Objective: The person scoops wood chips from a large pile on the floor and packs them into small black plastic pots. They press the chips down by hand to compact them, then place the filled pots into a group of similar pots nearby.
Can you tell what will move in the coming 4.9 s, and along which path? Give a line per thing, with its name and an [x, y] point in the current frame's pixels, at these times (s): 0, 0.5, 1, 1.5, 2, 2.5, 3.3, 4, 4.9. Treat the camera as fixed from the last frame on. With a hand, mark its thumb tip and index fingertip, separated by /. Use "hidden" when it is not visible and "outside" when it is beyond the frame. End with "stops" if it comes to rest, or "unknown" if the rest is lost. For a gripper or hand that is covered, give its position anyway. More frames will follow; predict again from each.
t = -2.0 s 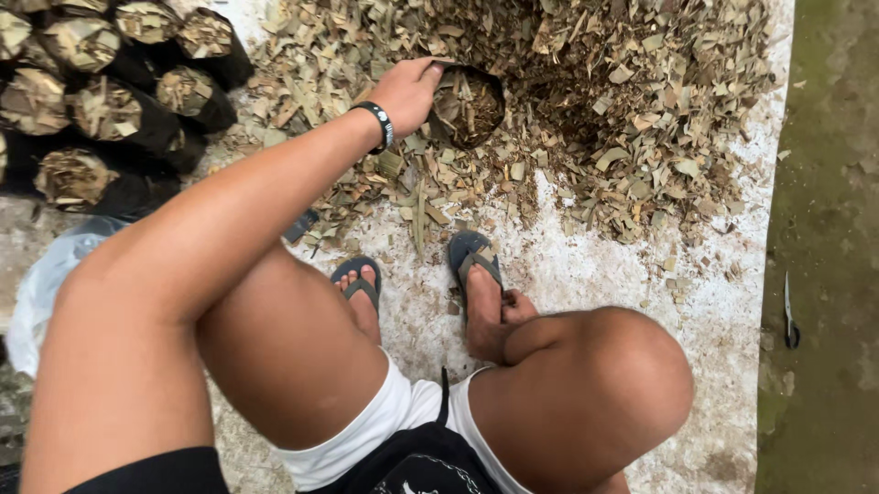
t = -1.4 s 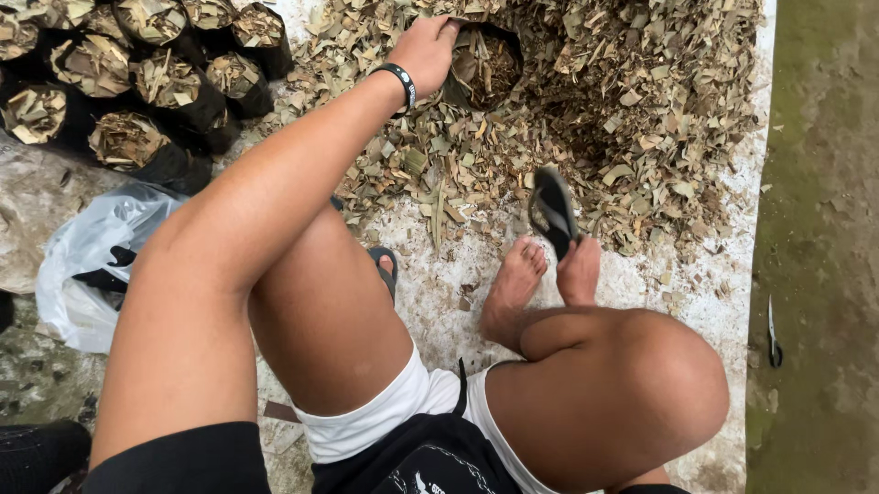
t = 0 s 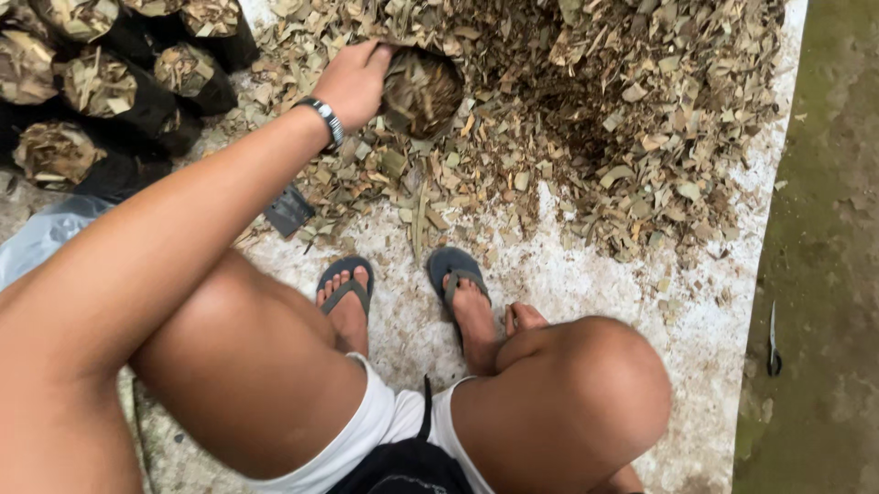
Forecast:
small black plastic bag pot: [420, 92] [419, 77] [425, 73] [444, 130] [496, 191] [499, 194] [509, 190] [509, 195] [508, 203]
left hand: [388, 43]/[394, 51] [389, 36]/[400, 47] [398, 33]/[404, 36] [420, 102]/[429, 102] [484, 172]/[475, 159] [486, 179]/[476, 171] [492, 183]/[485, 171] [499, 181]/[499, 177] [496, 179]/[498, 177]
right hand: [504, 305]/[507, 298] [496, 177]/[495, 150] [457, 187]/[455, 180] [522, 190]/[543, 173] [530, 186]/[534, 182] [504, 170]/[506, 135] [524, 182]/[512, 165] [501, 218]/[511, 189] [498, 223]/[500, 198]

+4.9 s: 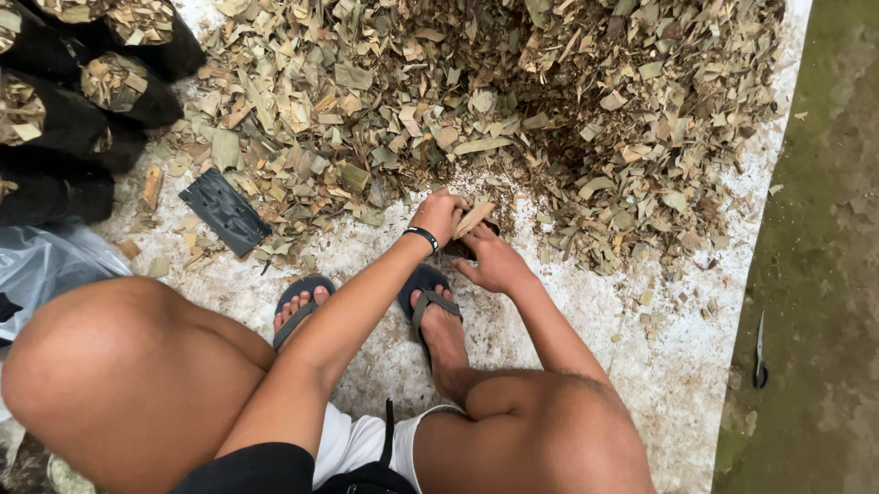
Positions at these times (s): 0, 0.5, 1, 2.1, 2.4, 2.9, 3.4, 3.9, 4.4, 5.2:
small black plastic bag pot: [470, 236] [470, 235] [478, 235] [484, 231] [482, 230] [479, 230] [482, 230] [482, 230] [479, 230] [500, 234]
left hand: [457, 211]/[460, 207] [460, 214]/[459, 210] [454, 220]/[436, 221] [467, 221]/[464, 217] [464, 217]/[461, 217] [462, 217]/[458, 217] [468, 221]/[460, 218] [463, 219]/[462, 216] [467, 216]/[464, 202] [487, 241]/[491, 226]
right hand: [455, 265]/[459, 234] [485, 235]/[500, 192] [504, 254]/[504, 245] [460, 268]/[476, 227] [457, 268]/[469, 227] [465, 250]/[467, 228] [485, 249]/[493, 224] [455, 260]/[463, 228] [485, 250]/[485, 234] [518, 249]/[520, 246]

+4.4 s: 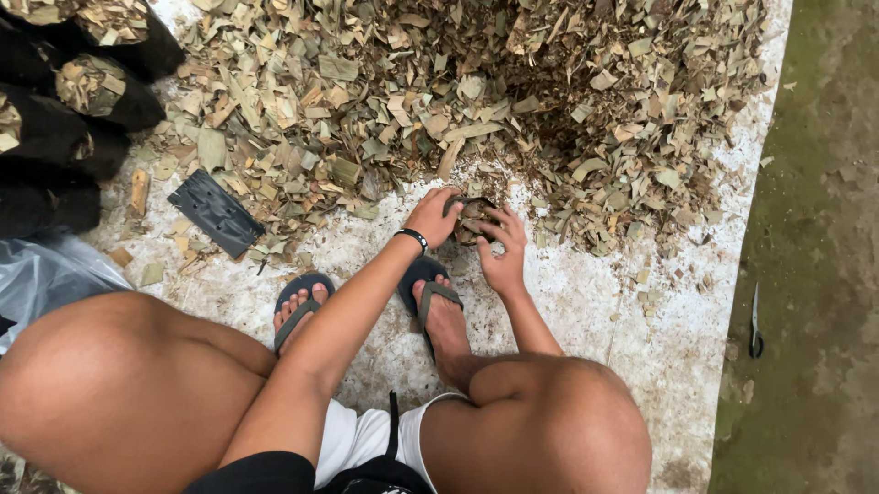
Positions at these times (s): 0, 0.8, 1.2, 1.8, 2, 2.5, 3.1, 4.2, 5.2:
small black plastic bag pot: [472, 221] [494, 223] [495, 227] [495, 222] [496, 225] [497, 231] [489, 235] [480, 236] [476, 235]
left hand: [459, 207]/[455, 193] [480, 231]/[484, 216] [495, 239]/[494, 236] [491, 236]/[491, 233] [492, 247]/[494, 246] [488, 252]/[490, 250] [488, 255]/[491, 248] [465, 224]/[462, 224] [473, 216]/[469, 213]
right hand: [479, 240]/[478, 224] [512, 238]/[514, 235] [517, 232]/[519, 232] [519, 245]/[517, 246] [499, 255]/[492, 259] [497, 258]/[486, 259] [504, 263]/[495, 271] [473, 268]/[471, 232] [478, 247]/[492, 216]

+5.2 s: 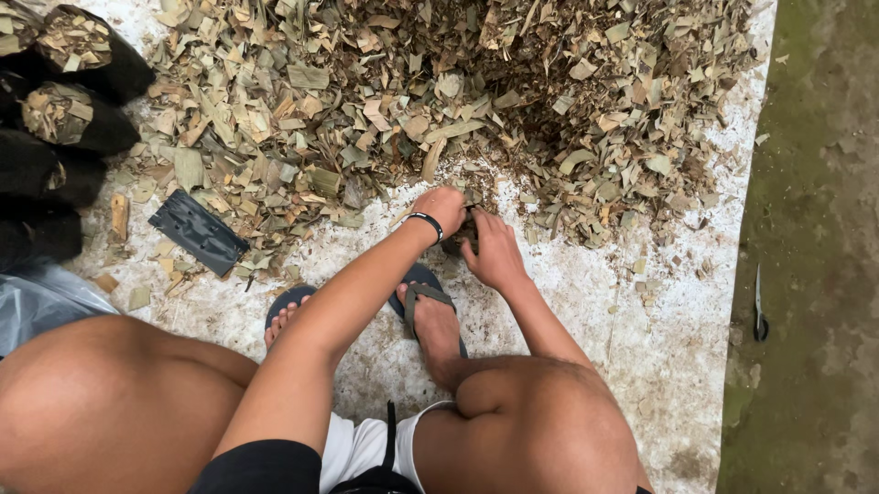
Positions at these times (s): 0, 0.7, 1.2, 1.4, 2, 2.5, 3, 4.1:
left hand: [458, 210]/[454, 207] [463, 206]/[465, 204] [468, 268]/[451, 255] [466, 247]/[451, 212] [450, 225]/[447, 215] [447, 221]/[446, 217] [447, 222]/[447, 220] [440, 234]/[432, 236]
right hand: [465, 242]/[476, 209] [454, 244]/[457, 229] [488, 224]/[488, 210] [497, 239]/[492, 244] [467, 263]/[464, 226] [453, 264]/[460, 221] [438, 264]/[456, 234] [451, 282]/[450, 237]

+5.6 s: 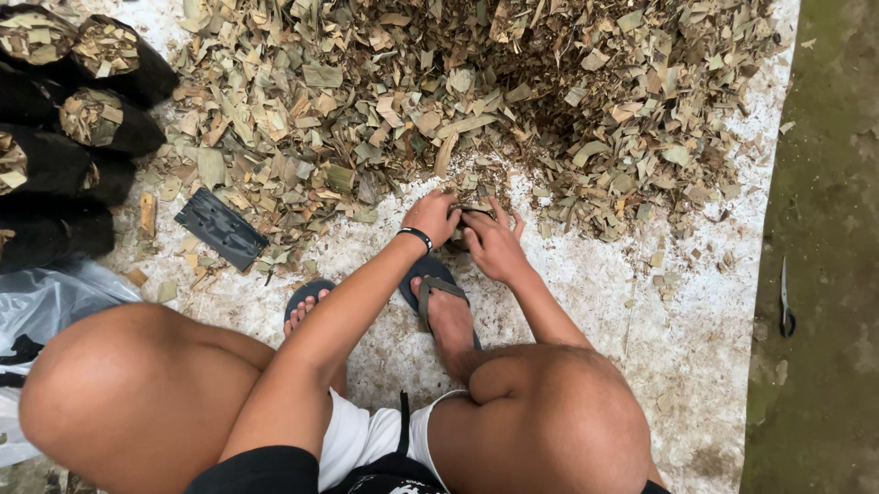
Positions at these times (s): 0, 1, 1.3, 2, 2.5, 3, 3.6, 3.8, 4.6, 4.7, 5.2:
left hand: [458, 209]/[454, 202] [446, 230]/[436, 230] [444, 234]/[437, 234] [445, 230]/[436, 232] [445, 233]/[437, 233] [449, 226]/[435, 229] [453, 229]/[434, 205] [451, 221]/[435, 201] stops
right hand: [467, 232]/[465, 215] [483, 256]/[483, 238] [464, 248]/[455, 220] [466, 249]/[456, 228] [451, 263]/[449, 233] [468, 245]/[464, 236] [470, 174]/[487, 133] [471, 160]/[470, 137] [468, 167]/[475, 137] [478, 159]/[477, 138] [466, 178]/[498, 143]

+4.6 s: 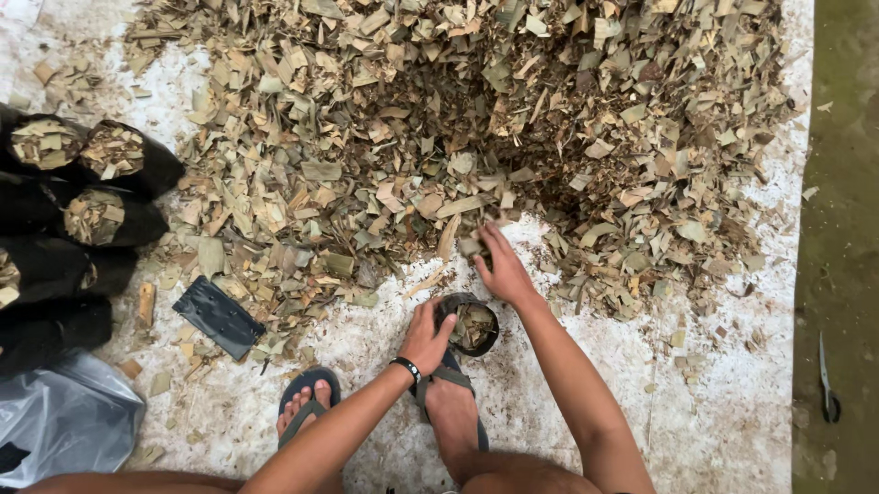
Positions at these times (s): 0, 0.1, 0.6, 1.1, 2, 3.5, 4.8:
left hand: [452, 316]/[438, 296] [452, 315]/[438, 296] [452, 314]/[439, 296] [453, 313]/[438, 295] [453, 314]/[439, 297] [461, 318]/[453, 304] [471, 325]/[476, 316]
right hand: [475, 257]/[482, 226] [485, 250]/[484, 227] [474, 264]/[506, 228] [440, 265]/[443, 230] [462, 279]/[470, 225] [482, 335]/[477, 320] [484, 342]/[482, 299]

